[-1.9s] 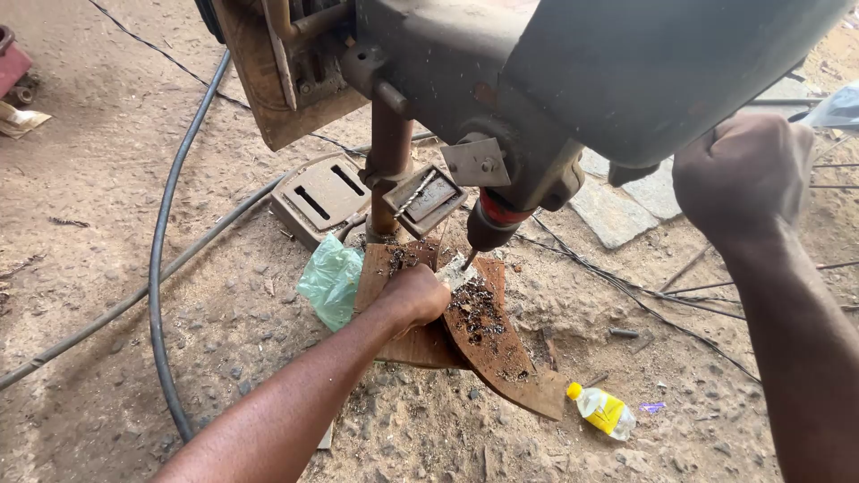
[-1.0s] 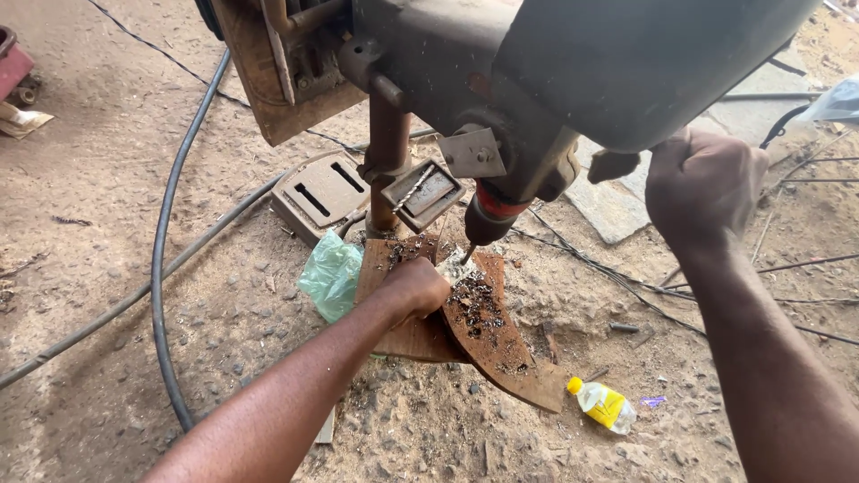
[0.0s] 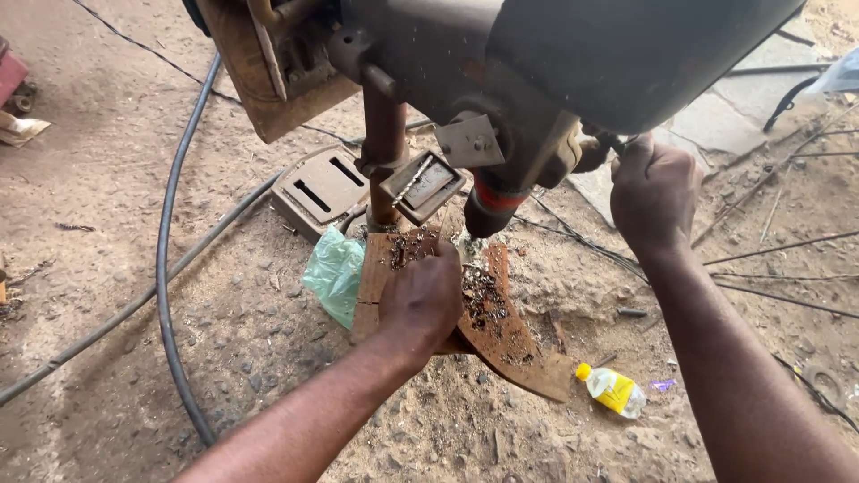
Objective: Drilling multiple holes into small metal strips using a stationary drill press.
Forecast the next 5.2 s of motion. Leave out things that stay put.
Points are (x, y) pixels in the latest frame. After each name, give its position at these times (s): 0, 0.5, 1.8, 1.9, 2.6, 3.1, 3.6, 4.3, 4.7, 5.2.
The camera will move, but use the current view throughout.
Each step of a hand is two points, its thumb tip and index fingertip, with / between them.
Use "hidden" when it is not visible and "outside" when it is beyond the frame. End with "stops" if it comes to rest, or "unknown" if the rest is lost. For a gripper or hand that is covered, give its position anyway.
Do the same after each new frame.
small pale metal strip: (463, 250) (461, 249) (460, 248) (462, 249) (459, 254) (461, 255) (466, 254) (468, 263) (463, 271) (473, 296)
drill press feed handle: (623, 148) (619, 146) (620, 150) (621, 149) (624, 145) (703, 107) (689, 115) (699, 106) (598, 184) (609, 174)
left hand: (438, 275)/(440, 266) (439, 271)/(436, 267) (435, 280)/(437, 279) (441, 274)/(442, 282) (438, 288)/(433, 267) (438, 282)/(436, 284) (458, 263)/(470, 279) (459, 271)/(477, 286) (461, 265)/(475, 294) (457, 320)/(456, 329)
right hand: (644, 131)/(617, 181) (641, 128)/(615, 179) (643, 127)/(617, 178) (643, 128)/(616, 176) (653, 122)/(625, 174) (705, 83)/(698, 114) (683, 80)/(679, 129) (690, 79)/(695, 129) outside outside

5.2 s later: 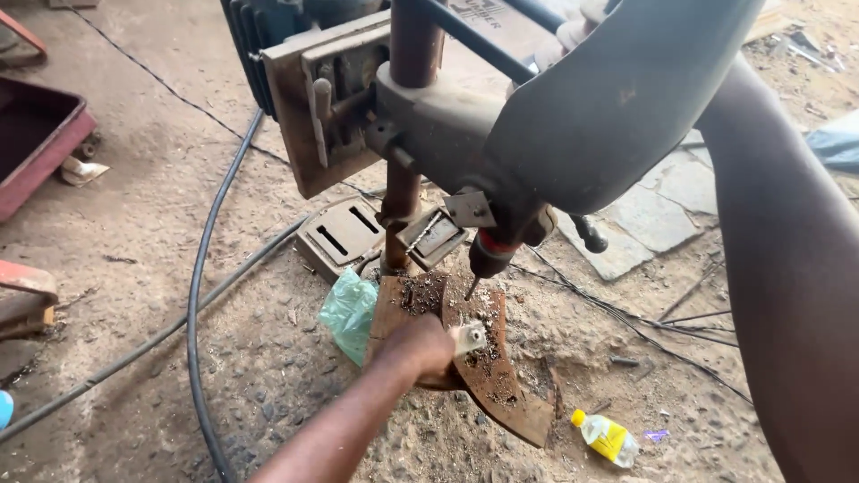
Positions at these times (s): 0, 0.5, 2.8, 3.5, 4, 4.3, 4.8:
small pale metal strip: (467, 337) (448, 310) (448, 309) (453, 307) (449, 312) (450, 312) (454, 301)
drill press feed handle: (588, 231) (574, 227) hidden (693, 168) (669, 191) (652, 207) (616, 227)
left hand: (451, 359)/(451, 368) (433, 331)/(431, 330) (426, 324)/(425, 333) (430, 322)/(428, 333) (430, 326)/(426, 337) (427, 329)/(425, 335) (443, 325)/(437, 329)
right hand: (641, 19)/(633, 21) (678, 33)/(661, 46) (739, 102)/(733, 126) (657, 136)/(651, 188) (669, 163)/(651, 207) (661, 185)/(641, 224) (634, 209)/(610, 236)

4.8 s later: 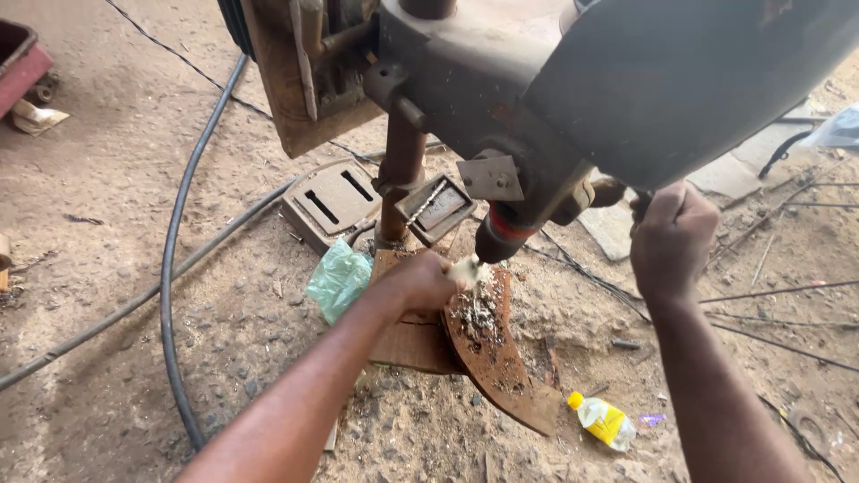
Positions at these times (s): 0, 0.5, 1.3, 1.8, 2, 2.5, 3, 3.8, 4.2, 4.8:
small pale metal strip: (464, 272) (466, 275) (468, 276) (469, 267) (471, 267) (464, 275) (455, 290) (456, 425) (442, 394) (451, 419)
drill press feed handle: (647, 201) (649, 192) (658, 194) (760, 115) (764, 108) (749, 111) (606, 192) (608, 212) stops
left hand: (452, 297)/(444, 301) (449, 298)/(444, 290) (448, 298)/(443, 298) (451, 287)/(448, 287) (465, 276)/(470, 294) (463, 269)/(456, 296) (437, 303)/(435, 319) (431, 454)/(397, 479) (439, 411)/(433, 373) (434, 426)/(424, 408)
right hand: (676, 182)/(644, 211) (683, 172)/(643, 197) (698, 162)/(663, 198) (743, 73)/(734, 102) (739, 78)/(732, 104) (748, 77)/(728, 111) (833, 213)/(836, 196) (541, 404)/(543, 364) (496, 435)/(489, 378) (493, 426)/(469, 395)

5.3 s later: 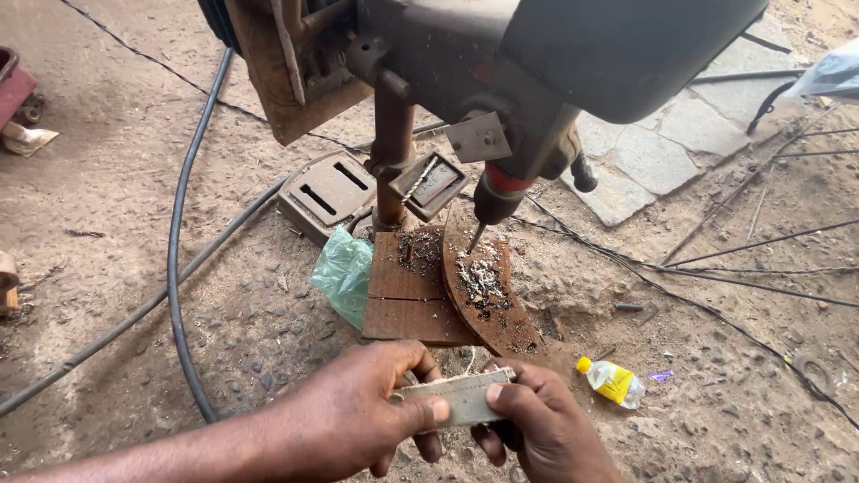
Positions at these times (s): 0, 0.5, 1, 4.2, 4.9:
small pale metal strip: (456, 400) (449, 383) (432, 414) (455, 264) (444, 266)
drill press feed handle: (581, 169) (581, 169) (581, 169) hidden (656, 145)
left hand: (451, 399)/(432, 397) (445, 391)/(430, 385) (401, 401)/(389, 401) (440, 280)/(429, 285) (442, 274)/(433, 286)
right hand: (490, 394)/(474, 402) (536, 348)/(498, 364) (480, 400)/(462, 387) unknown

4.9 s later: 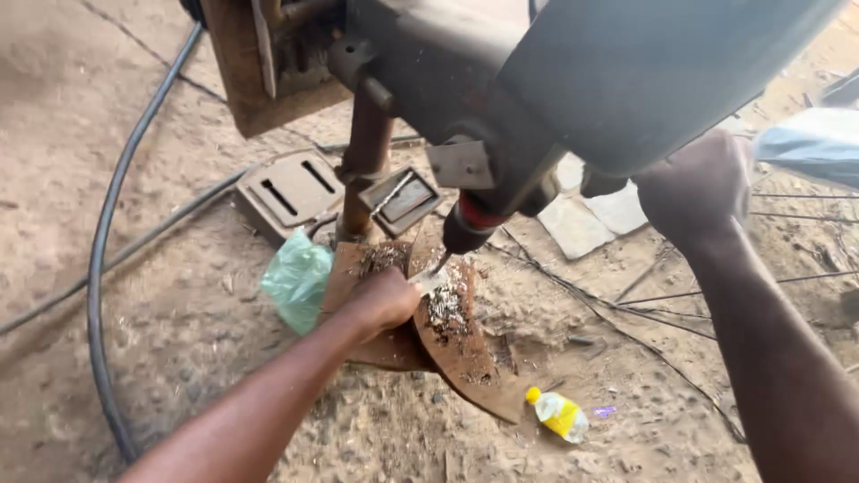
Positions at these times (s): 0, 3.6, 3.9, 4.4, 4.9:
small pale metal strip: (427, 280) (441, 271) (442, 272) (441, 270) (440, 264)
drill press feed handle: (651, 172) (712, 112) (689, 134) (667, 153) (617, 171)
right hand: (637, 118)/(639, 139) (750, 86)/(740, 110) (680, 100)/(673, 149) (669, 120)/(655, 171) (635, 155)/(610, 188)

